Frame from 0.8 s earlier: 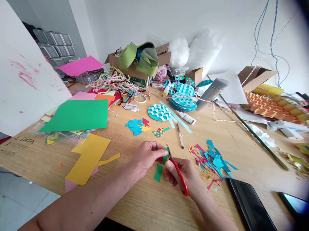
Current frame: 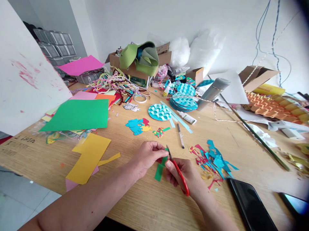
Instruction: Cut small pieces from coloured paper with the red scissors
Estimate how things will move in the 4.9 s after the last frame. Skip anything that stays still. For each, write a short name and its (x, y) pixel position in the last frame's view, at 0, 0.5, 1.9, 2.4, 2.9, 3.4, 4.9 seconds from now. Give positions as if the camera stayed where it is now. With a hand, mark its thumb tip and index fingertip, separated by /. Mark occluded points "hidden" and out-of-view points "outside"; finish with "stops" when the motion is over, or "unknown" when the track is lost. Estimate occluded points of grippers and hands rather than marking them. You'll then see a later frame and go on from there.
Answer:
green paper strip: (165, 158) (163, 160) (166, 152) (166, 151) (166, 151) (166, 150) (160, 147)

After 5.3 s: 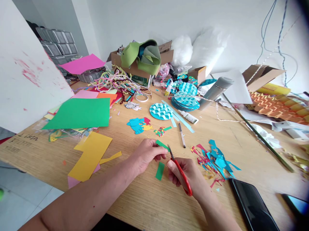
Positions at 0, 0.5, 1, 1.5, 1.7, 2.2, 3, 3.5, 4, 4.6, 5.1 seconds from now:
green paper strip: (162, 144) (162, 144) (163, 144) (164, 143) (166, 143) (166, 143) (169, 143) (170, 143) (172, 145) (173, 146) (175, 146)

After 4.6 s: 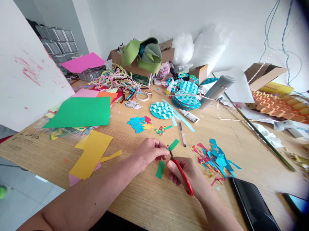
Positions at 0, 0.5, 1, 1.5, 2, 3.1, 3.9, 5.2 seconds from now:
green paper strip: (173, 144) (175, 145) (177, 149) (178, 148) (179, 153) (177, 156) (173, 156) (178, 153)
left hand: (172, 152)/(167, 152) (172, 153)/(168, 153) (171, 152)/(167, 152) (172, 153)/(168, 153) (172, 152)/(169, 151) (172, 151)/(168, 151) (170, 152)/(167, 151) (152, 147)/(152, 150)

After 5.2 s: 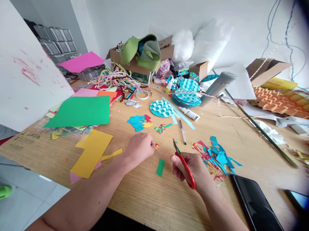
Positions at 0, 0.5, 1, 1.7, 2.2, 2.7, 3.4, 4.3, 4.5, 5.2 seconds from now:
red scissors: (184, 164) (174, 172) (172, 170) (190, 160) (189, 164) (182, 165) stops
green paper strip: (178, 151) (172, 154) (173, 155) (169, 141) (168, 149) (164, 138) (165, 141) stops
left hand: (152, 145)/(152, 148) (172, 153)/(177, 150) (170, 151)/(173, 155) (170, 144)/(168, 145) (175, 156)/(172, 156) (169, 140)/(167, 141) (171, 144)/(170, 145) (172, 145)/(170, 148) stops
right hand: (165, 158)/(175, 171) (171, 159)/(176, 166) (171, 161)/(176, 166) (171, 151)/(172, 154) (171, 155)/(173, 162) (168, 158)/(172, 171) (166, 158)/(168, 173) (166, 157)/(167, 172) stops

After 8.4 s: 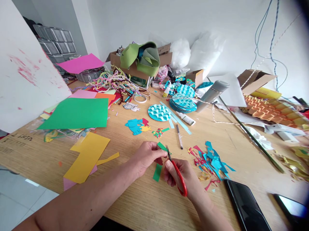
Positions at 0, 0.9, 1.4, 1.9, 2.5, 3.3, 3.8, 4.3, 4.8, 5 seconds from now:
green paper strip: (162, 147) (165, 146) (166, 147) (167, 146) (168, 147) (170, 149) (170, 149) (171, 151) (172, 152) (173, 152)

